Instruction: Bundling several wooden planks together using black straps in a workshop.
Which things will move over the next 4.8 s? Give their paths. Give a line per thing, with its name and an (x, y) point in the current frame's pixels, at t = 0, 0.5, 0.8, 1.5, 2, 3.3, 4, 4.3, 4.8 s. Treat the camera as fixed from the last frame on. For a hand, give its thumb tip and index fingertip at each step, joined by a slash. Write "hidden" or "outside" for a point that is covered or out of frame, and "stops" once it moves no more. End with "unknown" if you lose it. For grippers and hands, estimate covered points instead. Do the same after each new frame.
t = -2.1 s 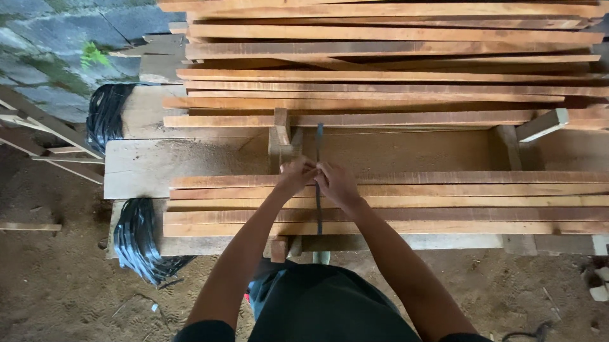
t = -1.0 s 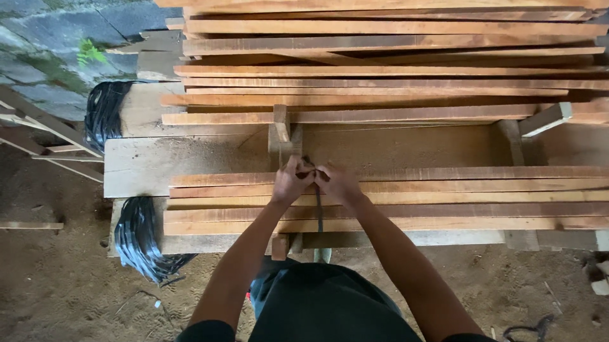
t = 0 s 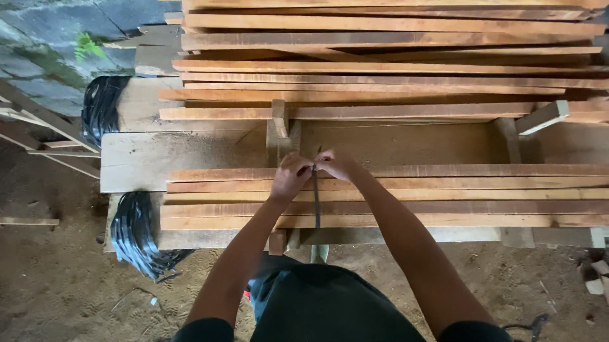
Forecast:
left hand: (310, 168)/(314, 163) (315, 168)/(312, 168) (312, 168)/(310, 166) (321, 180)/(314, 172) (318, 167)/(314, 165) (306, 163)/(310, 164) (273, 164)/(268, 168) (273, 170)/(268, 164) (273, 178)/(267, 166)
right hand: (317, 169)/(316, 169) (317, 167)/(317, 167) (319, 168)/(321, 166) (322, 156)/(323, 150) (317, 135)/(313, 149) (319, 131)/(322, 147) (335, 166)/(348, 179) (333, 165)/(344, 170) (334, 173)/(344, 170)

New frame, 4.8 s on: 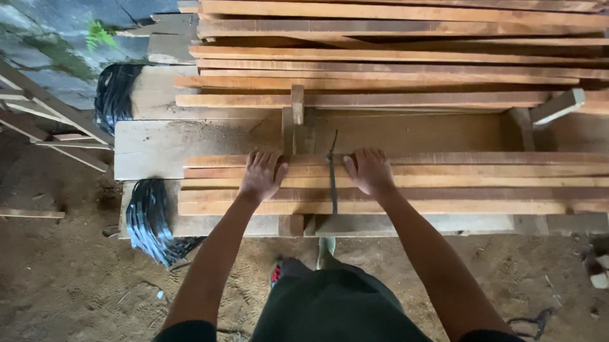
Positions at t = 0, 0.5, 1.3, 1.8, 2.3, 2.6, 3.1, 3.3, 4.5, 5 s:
left hand: (287, 165)/(280, 153) (277, 183)/(275, 158) (226, 185)/(219, 174) (213, 167)/(213, 168) (215, 170)/(216, 167) (212, 178)/(197, 164) (214, 188)/(201, 172) (194, 191)/(193, 185) (166, 187)/(165, 190) (167, 199)/(169, 199)
right hand: (347, 160)/(356, 159) (346, 171)/(364, 150) (319, 180)/(315, 176) (301, 181)/(318, 180) (304, 185)/(316, 183) (307, 186)/(316, 183) (313, 185)/(317, 183) (317, 184)/(320, 182) (313, 182)/(319, 182) (316, 180)/(320, 177)

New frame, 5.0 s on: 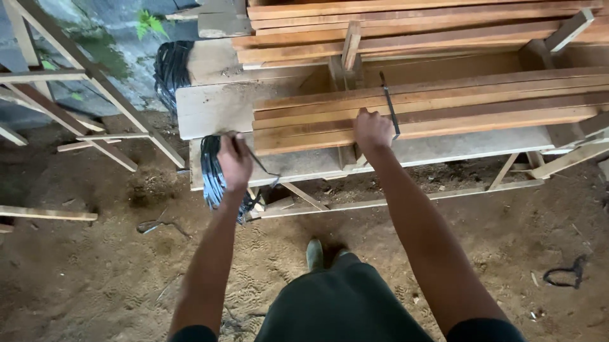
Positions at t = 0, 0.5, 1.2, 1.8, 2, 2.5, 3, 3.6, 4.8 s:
bundle of reddish wooden planks: (445, 106) (458, 106) stops
black strap: (255, 160) (311, 117) (399, 110) (461, 88) (470, 76) (473, 63) (432, 47) (540, 60) (551, 81)
left hand: (242, 134)/(242, 136) (309, 135)/(307, 133) (409, 123)/(411, 118) (426, 73)/(433, 71) (408, 65)/(415, 70) (381, 55)/(386, 53) (442, 42)/(448, 42) (481, 57)/(485, 56) (511, 129)/(505, 85)
right hand: (361, 120)/(365, 118) (333, 126)/(334, 131) (410, 148)/(405, 151) (510, 110)/(502, 109) (537, 94)/(534, 90) (561, 71)/(559, 74) (555, 57)/(565, 44) (533, 62)/(524, 58) (516, 73)/(514, 72)

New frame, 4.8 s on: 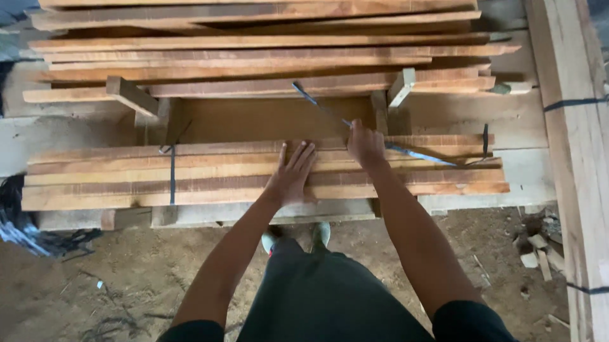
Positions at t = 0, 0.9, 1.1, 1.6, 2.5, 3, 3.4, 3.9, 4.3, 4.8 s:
black strap: (390, 146) (403, 147) (406, 145) (441, 121) (392, 157) (351, 152) (351, 153) (362, 183) (376, 144) (344, 168)
left hand: (318, 203)/(315, 154) (328, 238)/(332, 223) (337, 219)/(340, 210) (333, 204)/(328, 204) (323, 208)/(333, 204) (332, 206)/(339, 206) (343, 219)/(347, 215) (356, 211)/(357, 207) (356, 178)/(356, 171) (350, 126)/(350, 125)
right hand: (354, 132)/(356, 130) (345, 133)/(345, 131) (345, 135)/(345, 137) (340, 138)/(343, 139) (347, 140)/(355, 137) (351, 186)/(353, 182) (359, 182)/(357, 173) (357, 156)/(356, 157) (372, 118)/(366, 118) (353, 126)/(353, 120)

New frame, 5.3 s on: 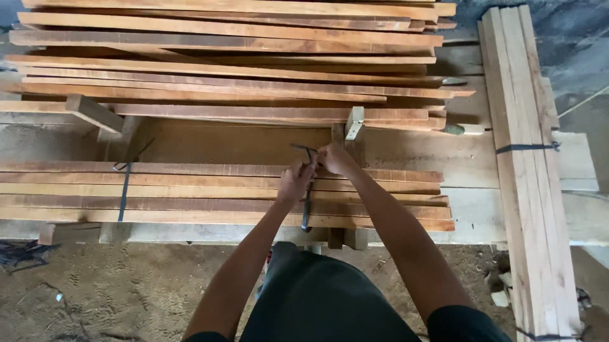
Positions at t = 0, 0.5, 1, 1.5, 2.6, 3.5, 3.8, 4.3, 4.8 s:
left hand: (316, 164)/(312, 173) (314, 157)/(313, 165) (314, 156)/(310, 154) (312, 160)/(309, 158) (316, 167)/(312, 166) (312, 162)/(313, 168) (310, 153)/(309, 160) (307, 156)/(307, 156) (300, 153)/(299, 154)
right hand: (317, 158)/(314, 159) (314, 151)/(313, 150) (317, 154)/(322, 144) (314, 159)/(314, 153) (315, 162)/(317, 158) (312, 163)/(311, 155) (314, 162)/(313, 154) (318, 152)/(318, 147) (324, 142)/(325, 146)

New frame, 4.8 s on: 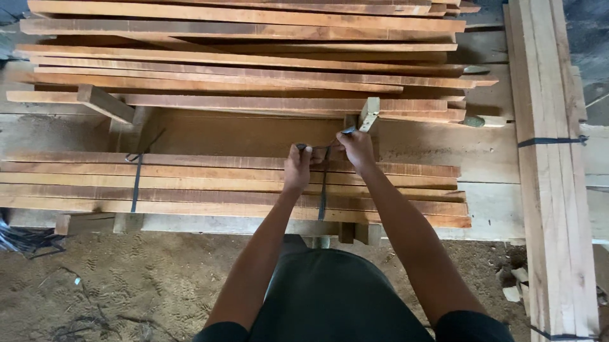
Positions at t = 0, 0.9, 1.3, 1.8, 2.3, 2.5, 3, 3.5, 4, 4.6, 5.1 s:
black strap: (324, 188) (326, 188) (327, 191) (326, 196) (323, 192) (324, 198) (324, 211) (325, 201) (322, 205) (322, 201) (320, 212)
left hand: (313, 145)/(312, 146) (328, 148)/(326, 148) (324, 159)/(323, 158) (326, 178)/(331, 171) (320, 160)/(326, 167) (326, 164)/(331, 170) (334, 182)/(333, 177) (328, 187)/(329, 178) (331, 168)/(325, 172) (318, 170)/(325, 177) (320, 171)/(324, 178)
right hand: (337, 135)/(339, 138) (332, 144)/(334, 143) (333, 143)/(338, 142) (335, 141)/(339, 140) (332, 134)/(327, 140) (329, 126)/(331, 136) (331, 122)/(335, 129) (310, 132)/(315, 139) (317, 128)/(317, 139) (316, 128)/(318, 140) (312, 133)/(318, 137)

